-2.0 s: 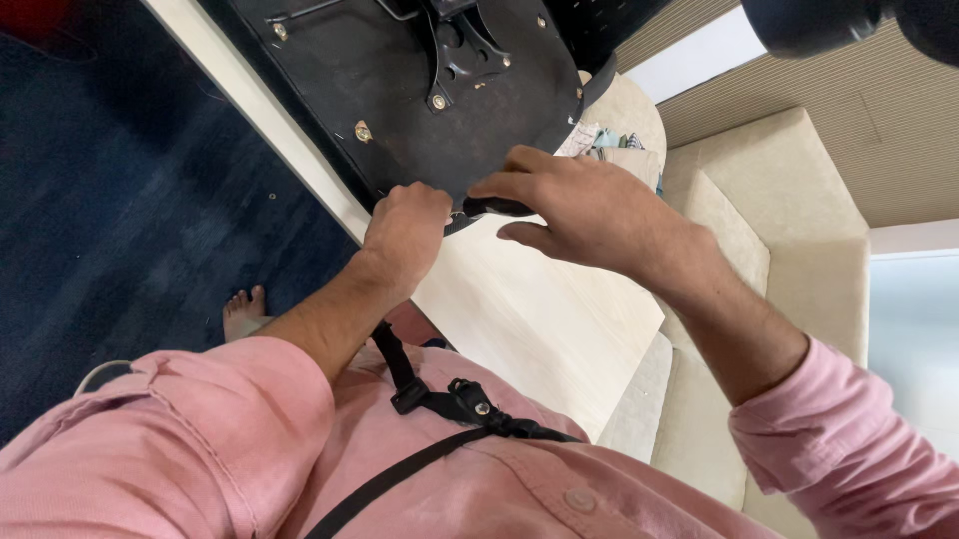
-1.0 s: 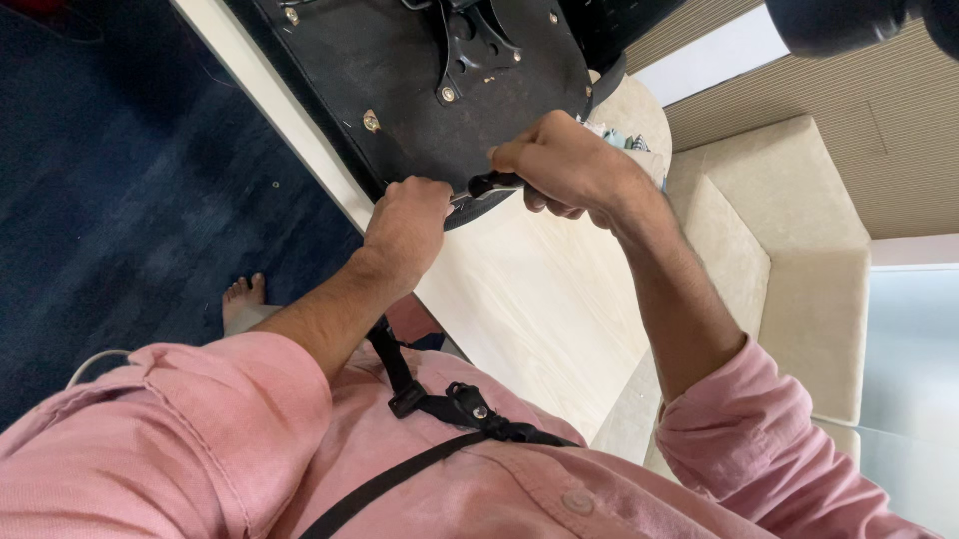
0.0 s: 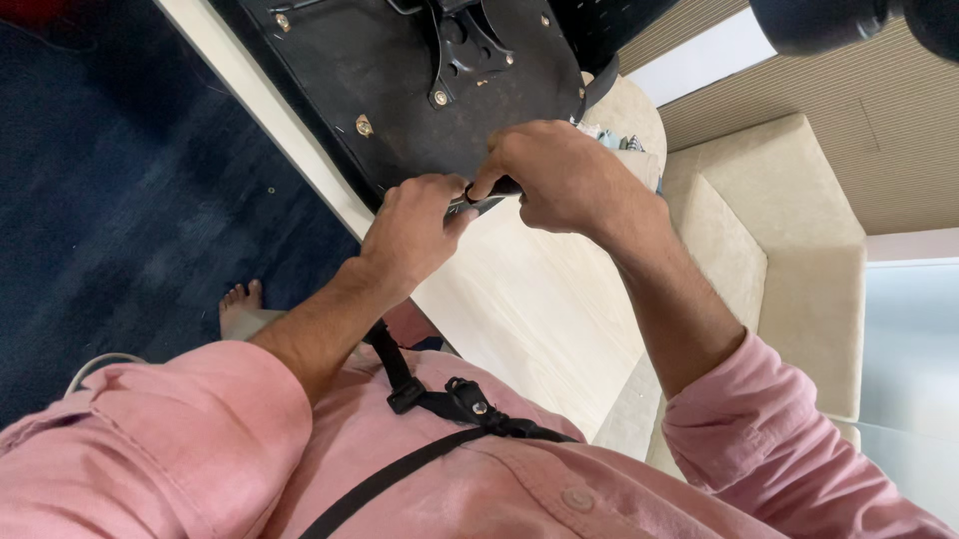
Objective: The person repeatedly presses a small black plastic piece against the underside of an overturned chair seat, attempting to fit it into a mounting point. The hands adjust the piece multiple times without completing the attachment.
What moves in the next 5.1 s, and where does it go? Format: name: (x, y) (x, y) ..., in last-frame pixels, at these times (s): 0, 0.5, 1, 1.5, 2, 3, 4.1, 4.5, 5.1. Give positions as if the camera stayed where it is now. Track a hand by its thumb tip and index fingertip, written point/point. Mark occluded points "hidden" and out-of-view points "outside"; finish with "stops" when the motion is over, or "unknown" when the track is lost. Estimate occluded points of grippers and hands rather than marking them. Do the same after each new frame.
black-handled screwdriver: (482, 190) (500, 181) (504, 172) (512, 178) (518, 177) stops
left hand: (470, 213)/(462, 195) (500, 209)/(485, 188) (511, 211)/(484, 184) (525, 214)/(495, 178) (536, 206)/(521, 158) (526, 199)/(524, 164) (535, 207)/(519, 164) (539, 206)/(522, 159) (520, 203)/(505, 183)
right hand: (532, 188)/(476, 185) (508, 157)/(530, 147) (516, 183)/(531, 139) (530, 185)/(537, 167) (530, 181)/(508, 149) (534, 184)/(533, 133) (543, 167)/(552, 165) (549, 180)/(562, 162) (549, 188)/(553, 155)

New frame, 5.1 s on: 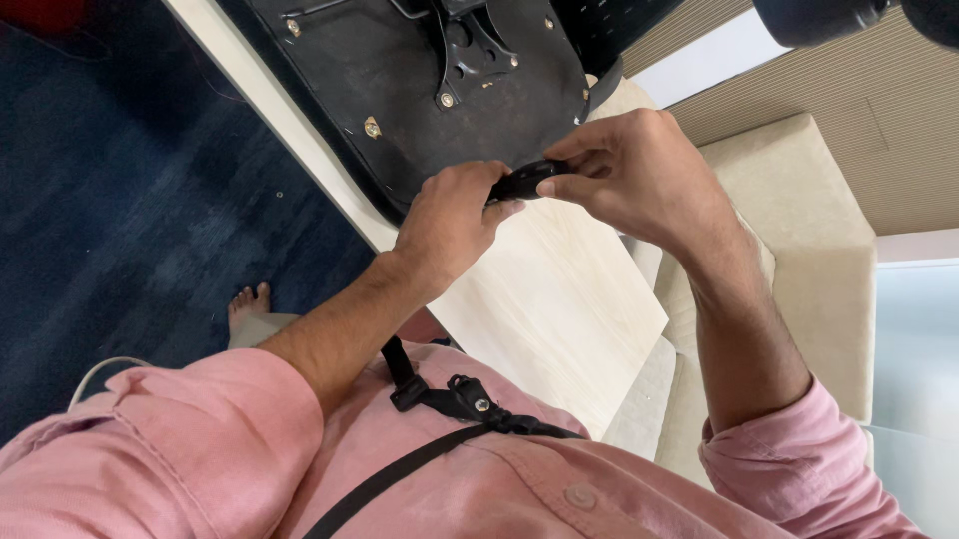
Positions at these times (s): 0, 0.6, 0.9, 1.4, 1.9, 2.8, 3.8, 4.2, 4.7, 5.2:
black-handled screwdriver: (521, 181) (501, 198) (484, 194) (486, 197) (484, 199) (482, 192) (491, 177) (494, 182) (492, 176) (506, 164)
left hand: (521, 202)/(506, 183) (482, 214)/(475, 207) (447, 208)/(442, 211) (443, 212)/(433, 223) (450, 218)/(431, 229) (444, 210)/(436, 219) (444, 218)/(438, 220) (449, 213)/(439, 217) (475, 211)/(467, 166) (513, 195)/(487, 170)
right hand: (549, 187)/(553, 154) (507, 213)/(497, 184) (484, 191)/(490, 185) (505, 232)/(478, 179) (495, 185)/(515, 205) (491, 191)/(500, 180) (514, 150)/(559, 211) (515, 162)/(526, 182) (525, 170)/(531, 165) (542, 160)/(551, 143)

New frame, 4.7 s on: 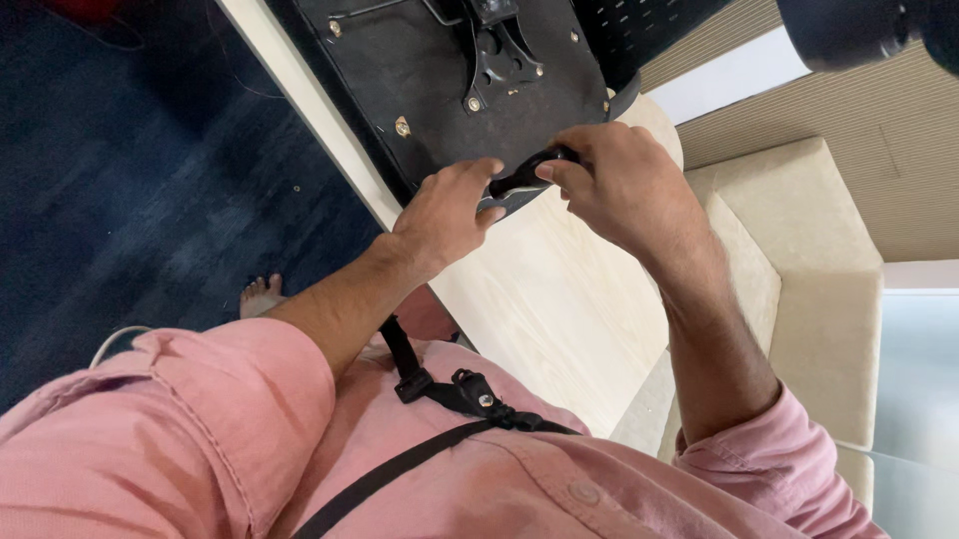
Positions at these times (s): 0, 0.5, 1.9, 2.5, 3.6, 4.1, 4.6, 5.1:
black-handled screwdriver: (521, 177) (537, 166) (545, 185) (539, 188) (534, 185) (540, 187) stops
left hand: (500, 210)/(496, 166) (541, 196)/(517, 170) (559, 213)/(552, 168) (537, 220)/(525, 180) (534, 217)/(518, 179) (546, 212)/(529, 165) (549, 226)/(534, 180) (555, 204)/(544, 169)
right hand: (556, 172)/(561, 168) (574, 163)/(582, 148) (561, 185)/(539, 154) (567, 182)/(571, 174) (565, 183)/(571, 168) (573, 175)/(578, 170) (572, 172)/(580, 188) (561, 176)/(568, 159)

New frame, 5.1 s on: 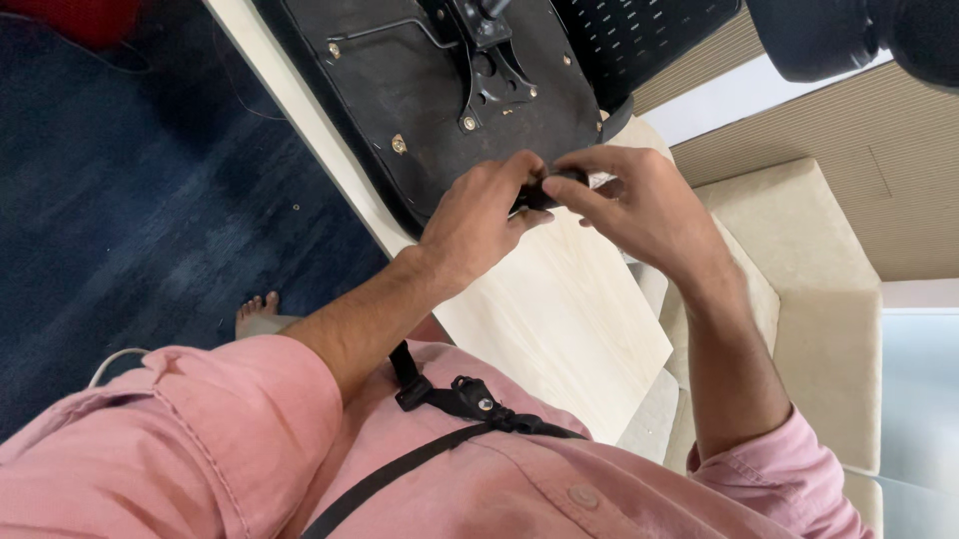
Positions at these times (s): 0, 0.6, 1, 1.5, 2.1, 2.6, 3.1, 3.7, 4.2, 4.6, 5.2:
black-handled screwdriver: (538, 195) (538, 198) (538, 197) (543, 196) (539, 206) (537, 203) (521, 203) (507, 208) (516, 206) (515, 200) (509, 193)
left hand: (548, 215)/(537, 182) (557, 231)/(544, 176) (565, 228)/(548, 165) (560, 223)/(540, 189) (561, 238)/(548, 169) (560, 229)/(538, 190) (471, 227)/(467, 226) (473, 232)/(454, 241) (459, 232)/(451, 237) (452, 239)/(449, 238) (460, 232)/(454, 231)
right hand: (552, 189)/(559, 172) (562, 205)/(571, 179) (569, 191)/(576, 185) (561, 201)/(570, 173) (571, 205)/(579, 192) (567, 200)/(581, 200) (555, 212)/(543, 175) (524, 188)/(551, 207) (545, 228)/(532, 180) (536, 203)/(549, 187) (526, 216)/(506, 157)

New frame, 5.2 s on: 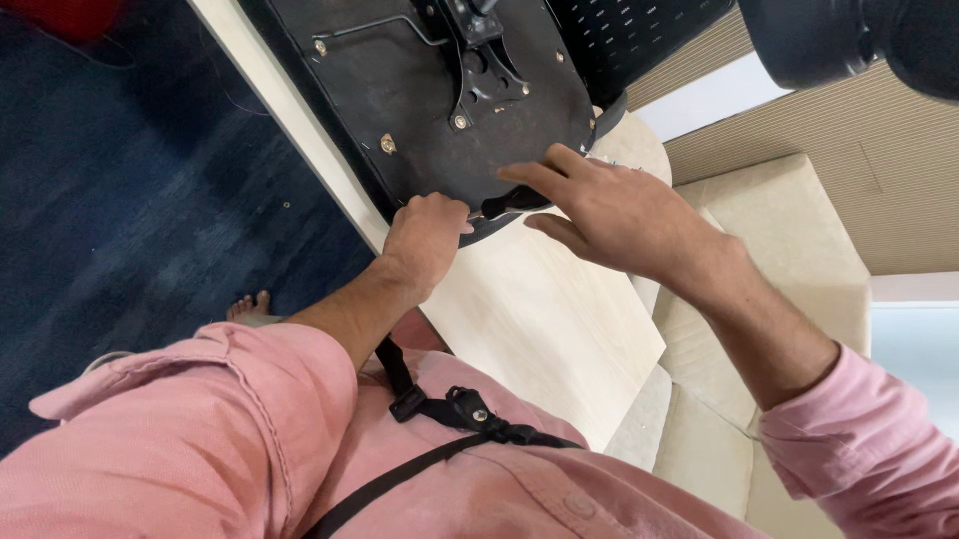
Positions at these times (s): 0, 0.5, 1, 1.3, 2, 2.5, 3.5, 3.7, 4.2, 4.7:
left hand: (457, 236)/(451, 235) (447, 245)/(449, 237) (472, 228)/(454, 234) (481, 223)/(458, 233) (473, 222)/(453, 236) (473, 230)/(459, 236) (502, 202)/(499, 183) (507, 215)/(498, 204) (499, 212)/(489, 199) (489, 214)/(488, 191)
right hand: (526, 226)/(508, 167) (529, 215)/(519, 191) (516, 178)/(562, 224) (525, 168)/(561, 226) (534, 166)/(563, 212) (524, 186)/(548, 204) (503, 202)/(510, 158) (514, 171)/(535, 182) (494, 191)/(508, 189) (503, 210)/(484, 195)

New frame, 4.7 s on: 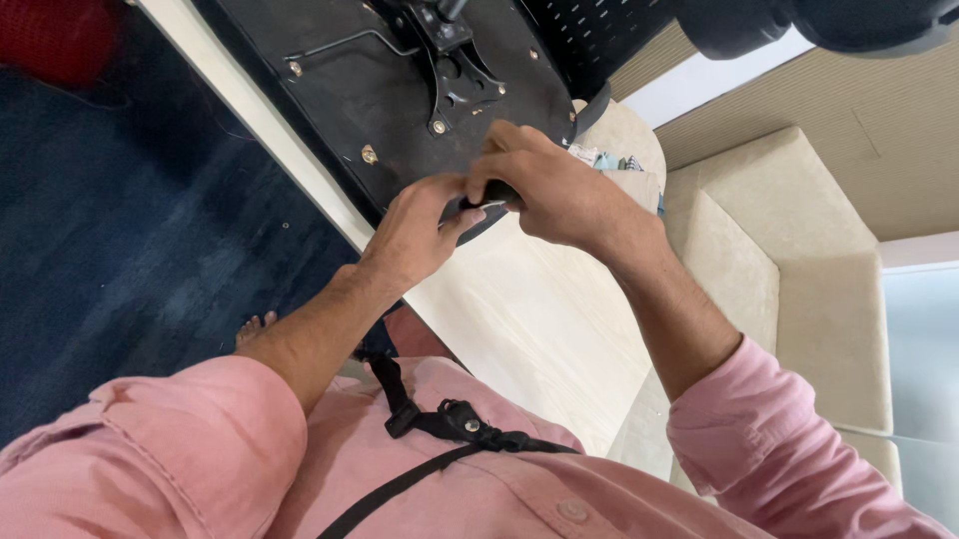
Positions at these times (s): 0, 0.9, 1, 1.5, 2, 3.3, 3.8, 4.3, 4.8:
black-handled screwdriver: (489, 193) (496, 190) (498, 193) (513, 190) (500, 191) stops
left hand: (481, 214)/(479, 191) (510, 216)/(493, 172) (510, 217)/(504, 186) (503, 209)/(502, 183) (517, 223)/(497, 198) (511, 228)/(482, 193) (516, 232)/(497, 190) (510, 217)/(499, 185) (507, 226)/(486, 191)
right hand: (494, 208)/(473, 194) (494, 209)/(483, 169) (499, 200)/(475, 173) (522, 193)/(499, 171) (507, 203)/(505, 150) (527, 194)/(530, 179) (518, 202)/(509, 177) (520, 202)/(497, 166) (516, 187)/(512, 163)

